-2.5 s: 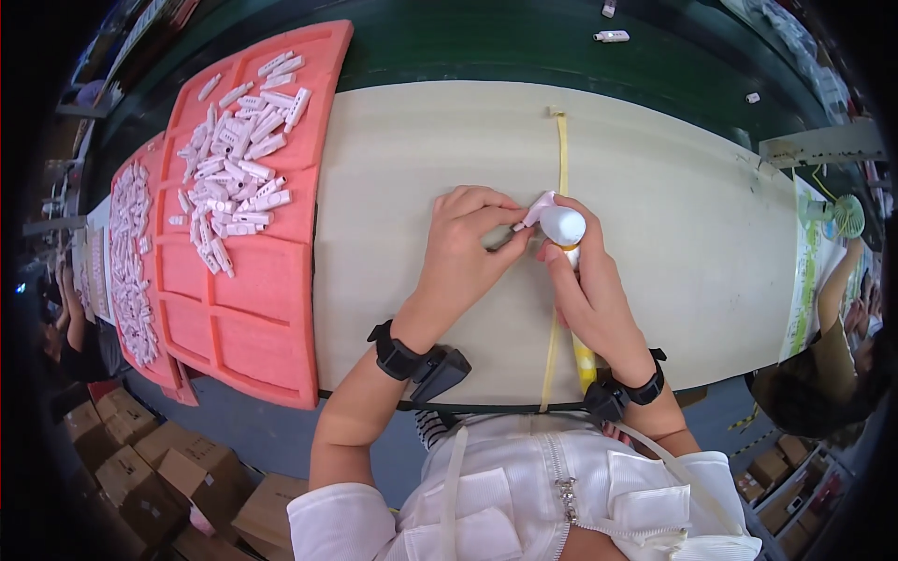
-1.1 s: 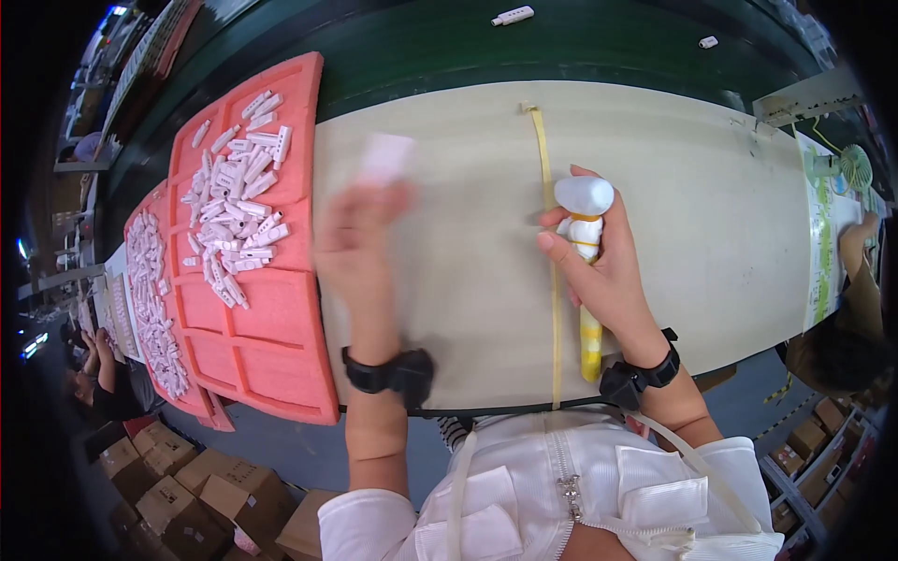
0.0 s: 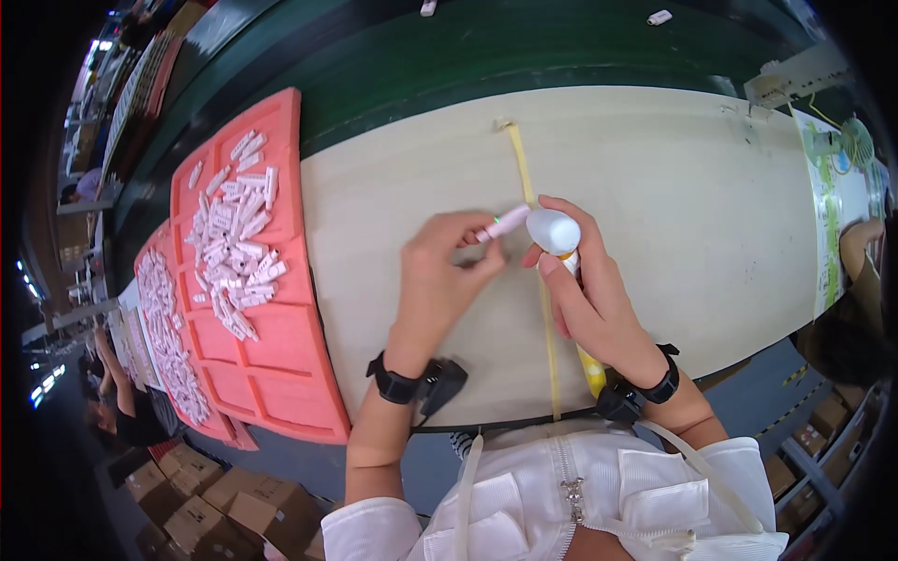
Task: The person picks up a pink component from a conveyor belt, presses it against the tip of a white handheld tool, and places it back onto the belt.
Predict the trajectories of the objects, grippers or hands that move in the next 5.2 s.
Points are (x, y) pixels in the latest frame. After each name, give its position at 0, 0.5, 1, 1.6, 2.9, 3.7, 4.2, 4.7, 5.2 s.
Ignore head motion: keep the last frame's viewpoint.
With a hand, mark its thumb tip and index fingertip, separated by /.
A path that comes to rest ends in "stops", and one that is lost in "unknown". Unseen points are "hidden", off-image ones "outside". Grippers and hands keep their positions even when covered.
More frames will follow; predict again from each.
white mallet with yellow handle: (567, 271) (544, 284) (577, 258) (574, 259) (558, 280) (572, 258) (579, 255) (578, 258) (563, 267)
small pink component: (505, 222) (497, 248) (522, 255) (241, 224) hidden (228, 251) (228, 251) hidden hidden
small pink component: (428, 7) (428, 7) (428, 7) (428, 7) (502, 231) (515, 242) (539, 242) hidden hidden
small pink component: (659, 17) (659, 17) (659, 17) (659, 17) (659, 17) (659, 17) (659, 17) (659, 17) (420, 28)
left hand: (492, 235)/(486, 210) (506, 258)/(498, 247) (519, 266)/(515, 247) (259, 217)/(271, 203) (496, 254)/(494, 234) (510, 259)/(503, 242) (523, 259)/(526, 240) (227, 256)/(235, 235) (415, 42)/(402, 32)
right hand: (545, 261)/(545, 203) (529, 262)/(527, 204) (539, 249)/(558, 185) (531, 260)/(552, 189) (537, 273)/(534, 220) (540, 244)/(551, 193) (542, 245)/(567, 181) (541, 251)/(562, 186) (528, 260)/(548, 190)

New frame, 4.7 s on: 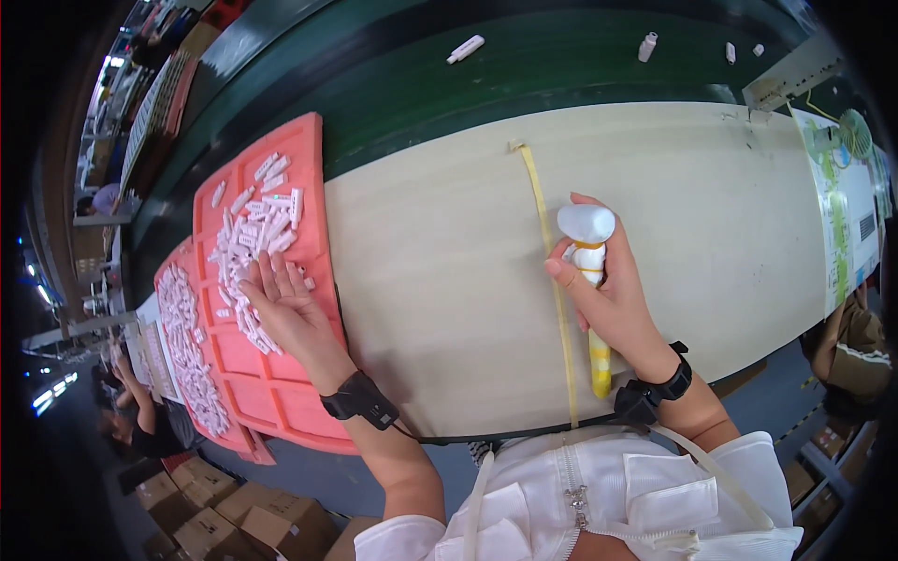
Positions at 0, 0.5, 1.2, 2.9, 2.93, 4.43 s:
white mallet with yellow handle: (591, 268) (577, 277) (569, 291) (588, 269) stops
small pink component: (464, 49) (441, 50) (527, 253) hidden hidden hidden
small pink component: (647, 46) (647, 46) (647, 46) (647, 46) (647, 46) (539, 253)
left hand: (254, 269)/(261, 250) (430, 65)/(417, 56) (522, 269)/(516, 252) (342, 166)/(333, 150) (381, 136)/(377, 109) (524, 270)/(523, 251)
right hand: (555, 263)/(574, 201) (544, 271)/(560, 204) (550, 276)/(545, 226) (554, 264)/(574, 199) stops

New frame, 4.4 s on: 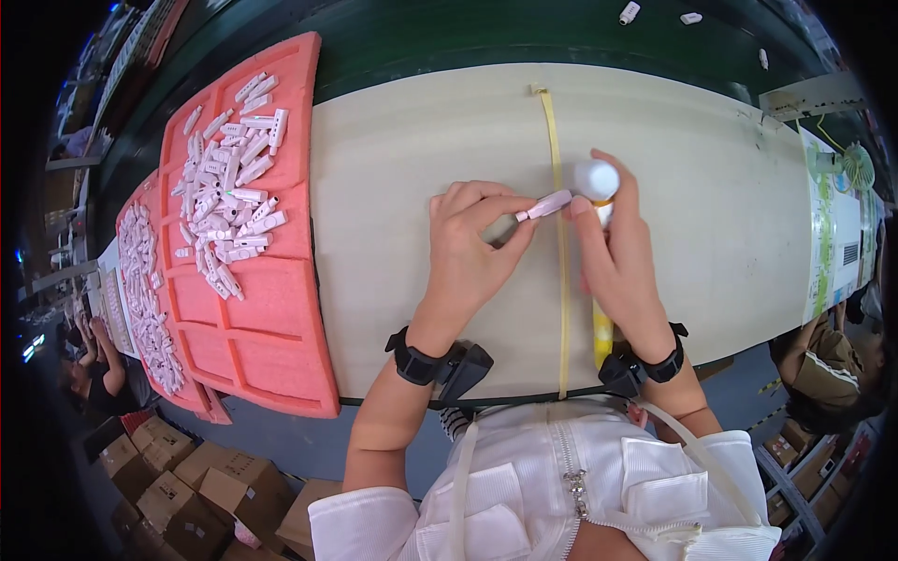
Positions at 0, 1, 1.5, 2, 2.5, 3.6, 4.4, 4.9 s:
white mallet with yellow handle: (599, 229) (591, 231) (582, 230) (588, 230) (574, 245) (601, 227) (585, 231) (587, 229)
small pink component: (546, 205) (221, 179) hidden hidden hidden hidden hidden hidden
small pink component: (629, 13) (629, 13) (629, 13) (604, 117) (541, 193) (615, 210) hidden hidden
small pink component: (690, 18) (690, 18) (690, 18) (690, 18) (690, 18) (690, 18) (690, 18) outside
left hand: (524, 223)/(526, 202) (253, 187)/(255, 177) (537, 20)/(524, 1) (517, 151)/(513, 129) (512, 219)/(509, 201) (534, 229)/(536, 203) (448, 22)/(436, 7) (502, 21)/(490, 11)
right hand: (570, 209)/(584, 156) (556, 223)/(578, 162) (549, 223)/(573, 160) (563, 222)/(583, 158) (549, 229)/(551, 170) (560, 215)/(589, 151) (556, 221)/(578, 158) (561, 224)/(580, 160)

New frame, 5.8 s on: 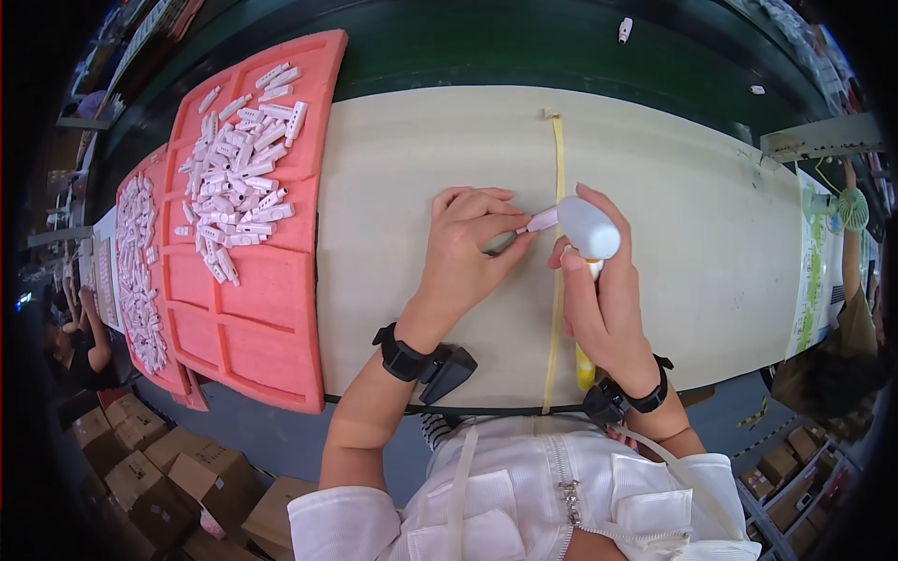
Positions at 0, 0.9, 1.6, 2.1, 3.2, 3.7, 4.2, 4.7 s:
white mallet with yellow handle: (588, 273) (594, 250) (588, 253) (584, 259) (570, 275) (591, 261) (593, 255) (594, 254)
small pink component: (624, 29) (624, 29) (624, 29) (565, 30) (535, 226) (544, 225) (542, 237) (549, 243)
left hand: (523, 236)/(523, 225) (539, 247)/(541, 231) (439, 74)/(431, 58) (533, 54)/(535, 33) (529, 249)/(528, 231) (530, 247)/(530, 228) (538, 245)/(541, 224) (537, 251)/(543, 232)
right hand: (568, 252)/(572, 198) (560, 237)/(590, 186) (554, 245)/(581, 185) (552, 249)/(584, 187) (558, 258)/(555, 207) (572, 239)/(577, 192) (569, 234)/(586, 186) (557, 244)/(586, 187)

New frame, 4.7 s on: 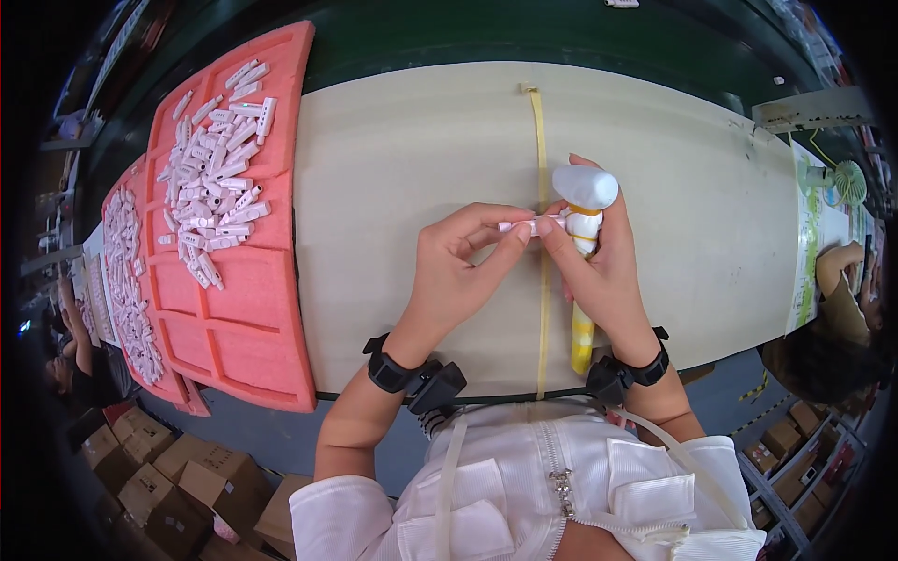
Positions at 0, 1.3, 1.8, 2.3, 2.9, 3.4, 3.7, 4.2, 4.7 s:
white mallet with yellow handle: (584, 234) (575, 236) (577, 231) (554, 250) (585, 222) (570, 231) (566, 225) (568, 225) (582, 225)
small pink component: (622, 3) (622, 3) (609, 18) (520, 186) (532, 198) (584, 211) (555, 196) hidden hidden
left hand: (523, 233)/(528, 213) (469, 15)/outside (533, 45)/(529, 30) (498, 215)/(494, 199) (510, 219)/(511, 200) (514, 230)/(516, 219) (489, 213)/(483, 199) (245, 190)/(258, 163) (312, 164)/(307, 144)
right hand: (543, 225)/(572, 164) (544, 227)/(569, 166) (551, 219)/(577, 162) (536, 232)/(536, 183) (555, 202)/(569, 159) (538, 219)/(572, 161) (540, 214)/(563, 162) (544, 210)/(556, 166) (559, 201)/(567, 172)

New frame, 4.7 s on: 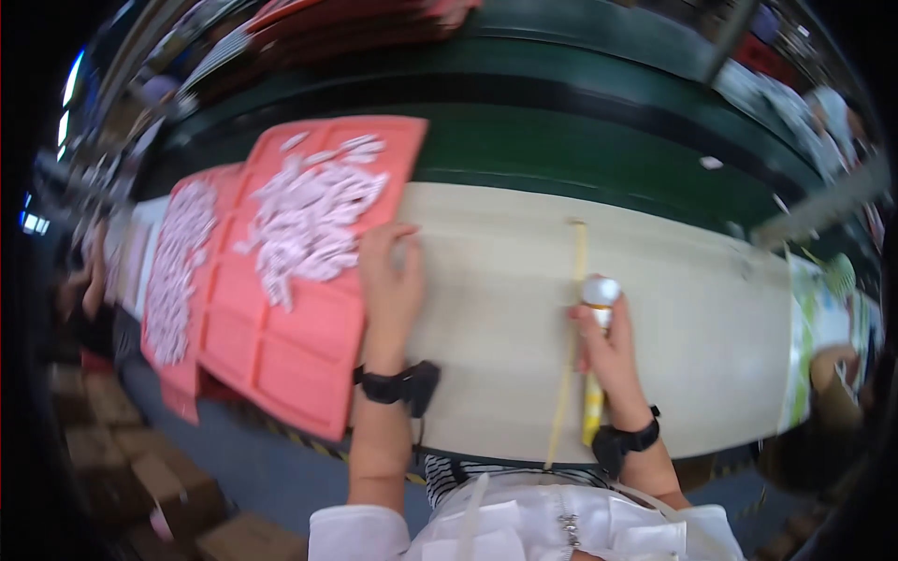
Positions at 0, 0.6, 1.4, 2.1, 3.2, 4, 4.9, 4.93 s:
white mallet with yellow handle: (598, 328) (597, 325) (592, 327) (594, 331) (592, 329) (580, 343) (603, 329) (604, 329)
small pink component: (711, 163) (711, 163) (711, 163) (711, 163) (588, 181) (550, 306) (569, 314) (569, 314)
left hand: (402, 242)/(401, 225) (341, 238)/(329, 214) (239, 229)/(237, 215) (292, 172)/(290, 151) (570, 197)/(563, 183) (539, 318)/(541, 307) (558, 323)/(558, 310) (560, 322)/(559, 310)
right hand: (583, 308)/(591, 287) (583, 303)/(590, 279) (580, 308)/(586, 282) (576, 316)/(590, 282) (584, 313)/(594, 282) (572, 329)/(575, 291) (578, 316)/(605, 275) (577, 316)/(604, 275)

